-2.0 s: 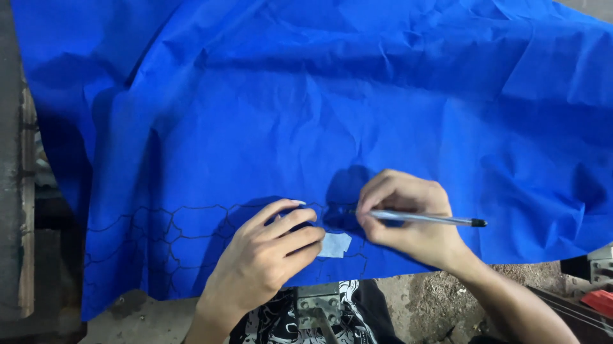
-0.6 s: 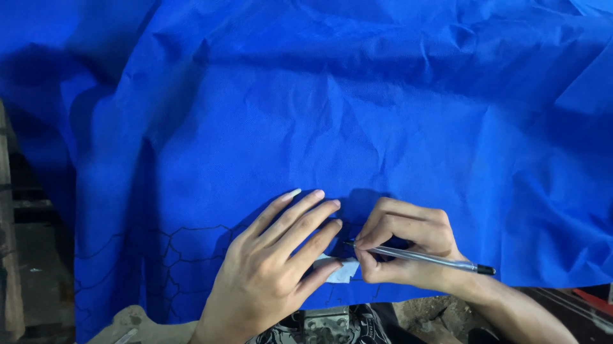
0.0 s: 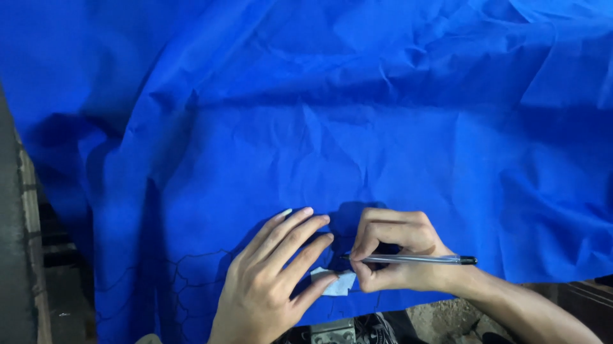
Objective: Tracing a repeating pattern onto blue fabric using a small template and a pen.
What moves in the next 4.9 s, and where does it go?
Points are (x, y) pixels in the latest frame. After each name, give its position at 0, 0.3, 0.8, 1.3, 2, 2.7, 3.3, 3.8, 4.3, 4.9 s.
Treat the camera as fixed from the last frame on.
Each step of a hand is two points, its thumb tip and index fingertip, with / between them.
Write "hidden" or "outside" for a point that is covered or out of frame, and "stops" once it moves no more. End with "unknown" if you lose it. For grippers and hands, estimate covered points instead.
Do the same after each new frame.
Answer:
clear ballpoint pen with black end: (409, 259) (406, 257) (402, 254) stops
left hand: (338, 268)/(331, 238) (340, 270)/(332, 238) (340, 272)/(322, 237) (338, 273)/(310, 246) stops
right hand: (349, 258)/(360, 260) (345, 261)/(357, 261) (345, 259)/(358, 261) (343, 252)/(356, 255) (339, 253)/(352, 256) (339, 253)/(353, 255) (339, 250)/(353, 254) (340, 256)/(356, 260) stops

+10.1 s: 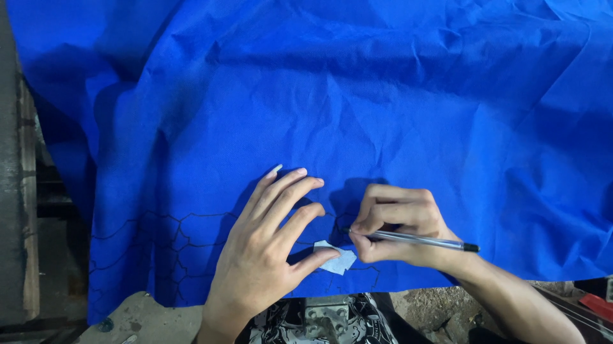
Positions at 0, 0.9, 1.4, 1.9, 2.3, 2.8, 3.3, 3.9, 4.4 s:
clear ballpoint pen with black end: (409, 239) (460, 243) (408, 264) stops
small pale paper template: (335, 258) (332, 275) (322, 283) stops
left hand: (344, 249)/(320, 219) (344, 268)/(324, 225) (335, 277)/(321, 227) stops
right hand: (346, 233)/(367, 240) (392, 230)/(398, 232) (353, 269)/(353, 273) (346, 266)/(362, 267) (346, 267)/(360, 269) (344, 262)/(361, 266) stops

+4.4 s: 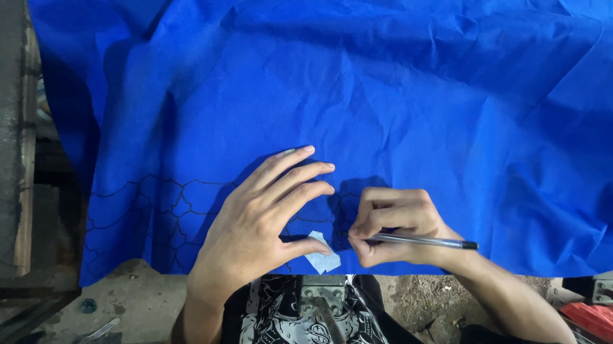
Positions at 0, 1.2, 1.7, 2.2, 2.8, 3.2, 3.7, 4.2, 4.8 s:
clear ballpoint pen with black end: (409, 239) (410, 240) (410, 243) (409, 242) (418, 229) (413, 244) (415, 239) (411, 242) (412, 244)
right hand: (345, 237)/(363, 243) (347, 239)/(368, 245) (347, 241)/(368, 246) (346, 243)/(368, 251) (354, 231)/(373, 234) (351, 246)/(367, 249) (346, 236)/(367, 240) stops

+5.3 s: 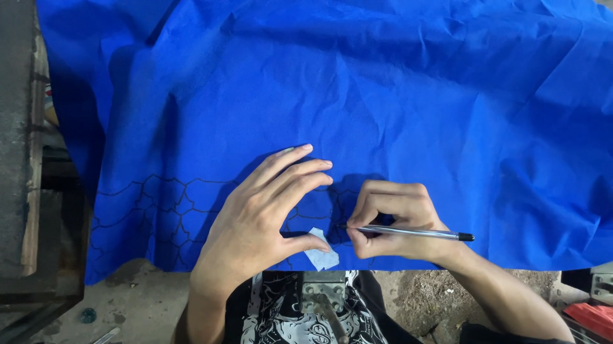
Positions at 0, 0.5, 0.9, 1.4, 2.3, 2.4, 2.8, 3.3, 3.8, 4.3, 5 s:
clear ballpoint pen with black end: (406, 231) (405, 238) (405, 237) (405, 240) (412, 262) (411, 267) (408, 265) (403, 270) stops
small pale paper template: (321, 249) (320, 249) (321, 249) (321, 249) (318, 261) (316, 262) stops
left hand: (337, 251)/(329, 184) (337, 249)/(330, 184) (337, 250)/(330, 184) (336, 250)/(330, 185) (333, 260)/(332, 197) (329, 262)/(332, 195) stops
right hand: (345, 226)/(362, 229) (343, 228)/(360, 235) (342, 227)/(359, 234) (342, 233)/(360, 237) (351, 253)/(357, 257) (348, 261)/(354, 268) (347, 267)/(362, 270) stops

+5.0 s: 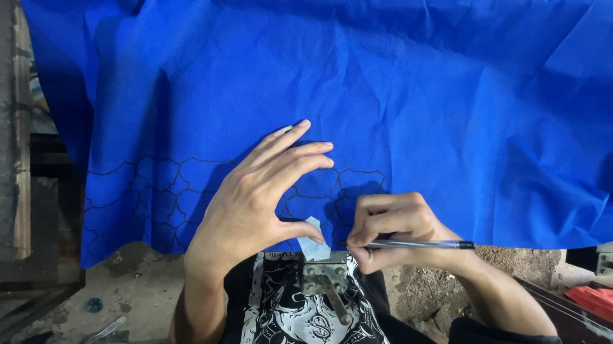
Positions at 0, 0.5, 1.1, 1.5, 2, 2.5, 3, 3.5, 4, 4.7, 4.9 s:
clear ballpoint pen with black end: (406, 244) (405, 242) (405, 242) (405, 245) (404, 242) (405, 244) (406, 248) (406, 248) (407, 248) (409, 249) (419, 244)

